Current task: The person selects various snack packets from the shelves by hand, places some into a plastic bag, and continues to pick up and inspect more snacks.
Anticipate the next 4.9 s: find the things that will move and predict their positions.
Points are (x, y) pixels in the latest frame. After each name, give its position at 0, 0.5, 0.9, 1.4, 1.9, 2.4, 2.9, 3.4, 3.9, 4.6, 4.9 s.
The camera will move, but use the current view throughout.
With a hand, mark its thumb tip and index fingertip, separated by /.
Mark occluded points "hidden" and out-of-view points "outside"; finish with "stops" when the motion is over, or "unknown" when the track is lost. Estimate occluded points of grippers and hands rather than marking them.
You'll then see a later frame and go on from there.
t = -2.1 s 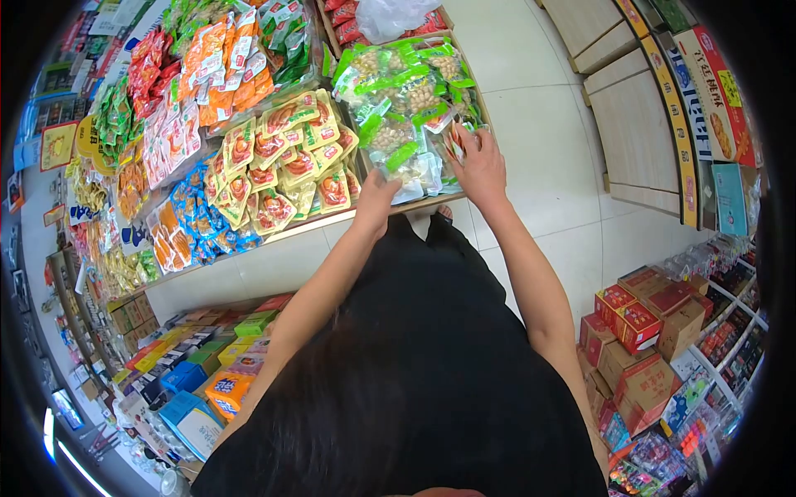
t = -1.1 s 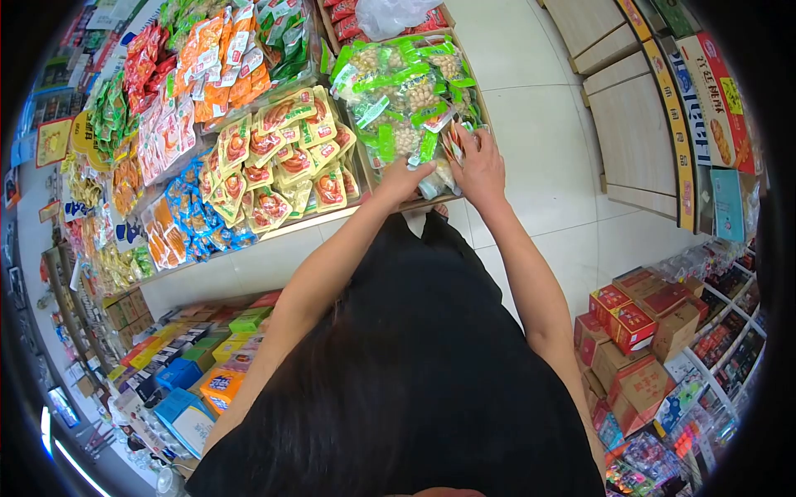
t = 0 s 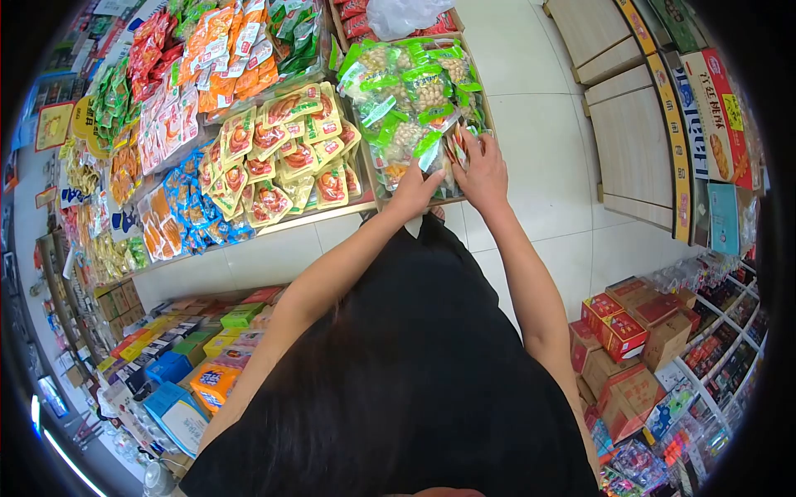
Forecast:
clear snack packet with pale contents: (440, 169) (447, 153) (442, 154) (454, 154) (463, 164) (455, 157) (460, 160) stops
left hand: (441, 172)/(426, 152) (459, 178)/(442, 136) (448, 168)/(437, 150) (456, 188)/(451, 167) (449, 193)/(434, 166) (446, 183)/(432, 158) (445, 182)/(419, 150) (433, 185)/(407, 152) (465, 200)/(469, 161) (473, 165)/(466, 131) (466, 146)/(464, 136)
right hand: (459, 164)/(465, 132) (461, 163)/(478, 131) (462, 163)/(477, 137) (445, 164)/(455, 152) (467, 157)/(470, 154) (449, 178)/(454, 156) (444, 144)/(450, 141) (452, 156)/(460, 152) (512, 238)/(511, 237) (514, 260)/(514, 260) (508, 264)/(509, 263)

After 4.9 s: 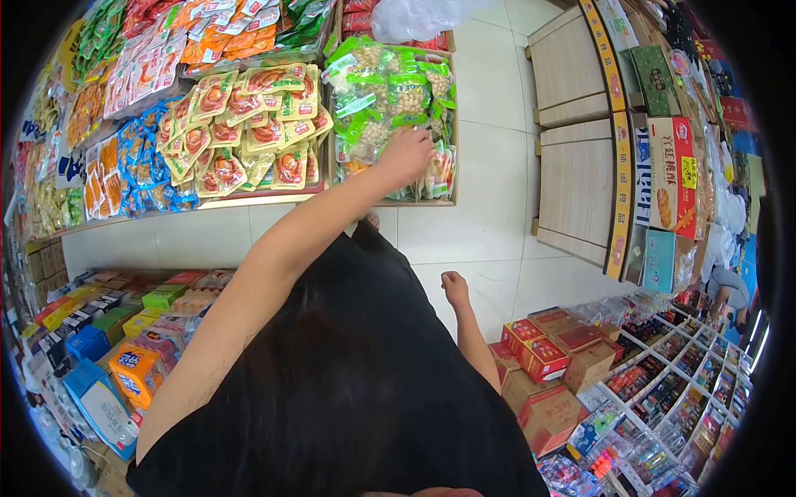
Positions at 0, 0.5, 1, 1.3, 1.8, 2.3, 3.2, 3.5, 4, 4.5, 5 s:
left hand: (431, 156)/(431, 147) (410, 179)/(420, 152) (387, 200)/(389, 167) (384, 196)/(390, 170) (387, 198)/(392, 170) (386, 199)/(391, 172) (387, 167)/(367, 141) (387, 166)/(367, 141) (385, 165)/(366, 137) (384, 166)/(369, 136) (397, 164)/(372, 145)
right hand: (443, 276)/(443, 276) (447, 273)/(447, 273) (441, 271)/(441, 272) (442, 269)/(441, 269) (430, 282)/(430, 282) (430, 276)/(429, 277) (525, 284)/(523, 284) (512, 281)/(509, 281) (550, 233)/(547, 235) (554, 185)/(551, 187) (556, 132)/(553, 133)

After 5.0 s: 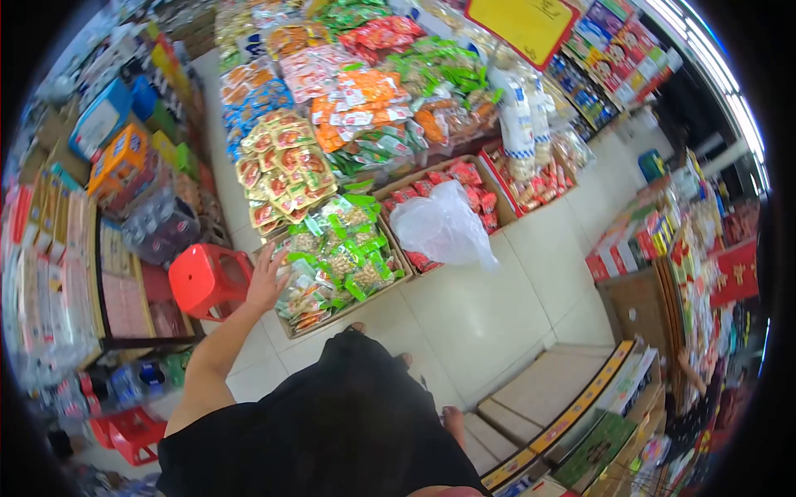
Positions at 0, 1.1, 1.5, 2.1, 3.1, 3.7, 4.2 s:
translucent white plastic bag: (442, 226) (442, 226) (442, 226) (442, 226) (451, 222) (465, 197) (602, 248)
left hand: (288, 278)/(287, 252) (308, 308)/(289, 290) (307, 312)/(285, 295) (327, 323)/(304, 307) (462, 237)/(443, 233) (474, 220)/(473, 216) (603, 260)/(603, 259)
right hand: (444, 408)/(444, 408) (479, 399)/(477, 399) (478, 391)/(475, 392) (484, 404)/(482, 405) (526, 360)/(523, 361) (530, 339)/(528, 341) (597, 276)/(606, 262)

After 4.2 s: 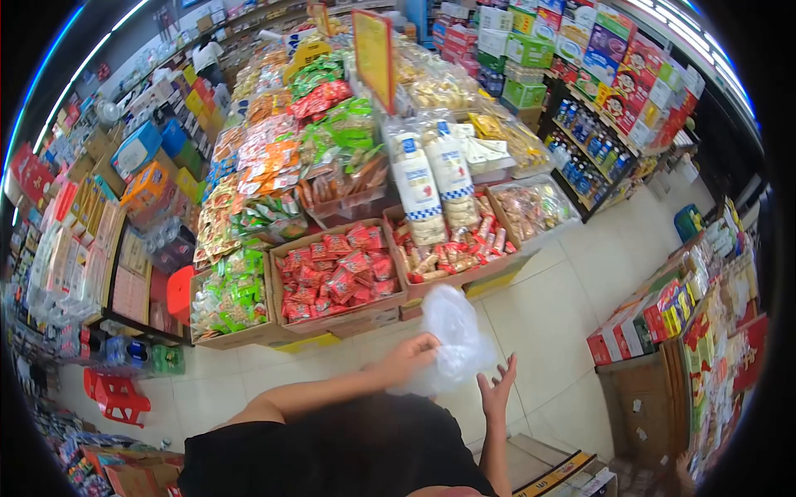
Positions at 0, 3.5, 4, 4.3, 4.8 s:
translucent white plastic bag: (450, 339) (641, 214) (637, 199) (630, 181) (594, 163)
left hand: (436, 355)/(441, 354) (652, 207)/(653, 211) (648, 190)/(647, 192) (636, 170)/(635, 172) (593, 147)/(591, 148)

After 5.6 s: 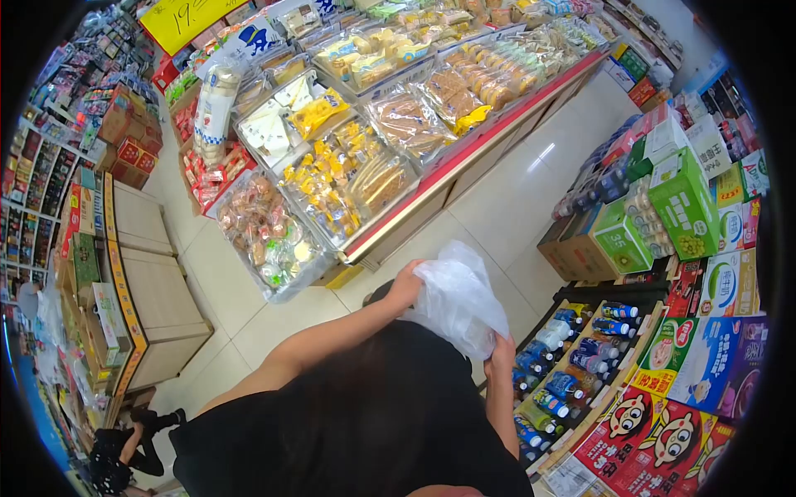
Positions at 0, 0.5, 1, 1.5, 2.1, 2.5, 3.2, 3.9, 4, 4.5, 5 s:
translucent white plastic bag: (455, 299) (489, 252) (526, 214) (538, 184) (586, 164) (592, 134) (578, 96) (591, 82) (593, 80) (596, 75) (608, 70)
left hand: (425, 275)/(433, 266) (446, 217)/(453, 212) (505, 180)/(507, 176) (528, 163)/(521, 163) (576, 152)/(570, 162) (585, 122)/(579, 131) (571, 86)/(567, 94) (585, 77)/(584, 84) (586, 73)/(584, 80) (589, 67)/(587, 74) (602, 65)/(601, 71)
right hand: (496, 325)/(493, 317) (536, 289)/(541, 281) (560, 261)/(560, 258) (564, 209)/(563, 210) (595, 218)/(588, 222) (584, 233)/(582, 234) (592, 165)/(591, 170) (592, 124)/(591, 127) (594, 130)/(593, 134) (606, 127)/(606, 131) (613, 102)/(612, 105)

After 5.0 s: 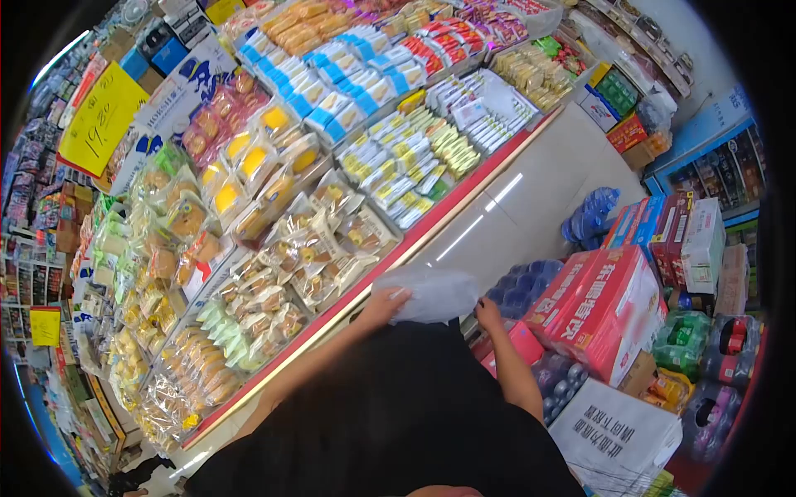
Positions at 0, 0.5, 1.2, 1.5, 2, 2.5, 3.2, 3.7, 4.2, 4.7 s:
translucent white plastic bag: (430, 294) (497, 263) (518, 197) (518, 180) (541, 162) (575, 154) (585, 126) (587, 115) (595, 118) (599, 107)
left hand: (408, 292)/(409, 300) (485, 256)/(477, 267) (523, 190)/(519, 203) (512, 171)/(509, 184) (537, 156)/(533, 166) (573, 151)/(569, 161) (587, 122)/(582, 130) (580, 107)/(577, 115) (599, 107)/(597, 115) (608, 99)/(606, 106)
right hand: (474, 304)/(476, 303) (501, 319)/(499, 321) (526, 291)/(523, 294) (546, 260)/(544, 262) (565, 224)/(563, 226) (591, 219)/(588, 221) (608, 205)/(608, 209) (602, 179)/(600, 183) (606, 132)/(604, 126) (611, 131)/(613, 122)

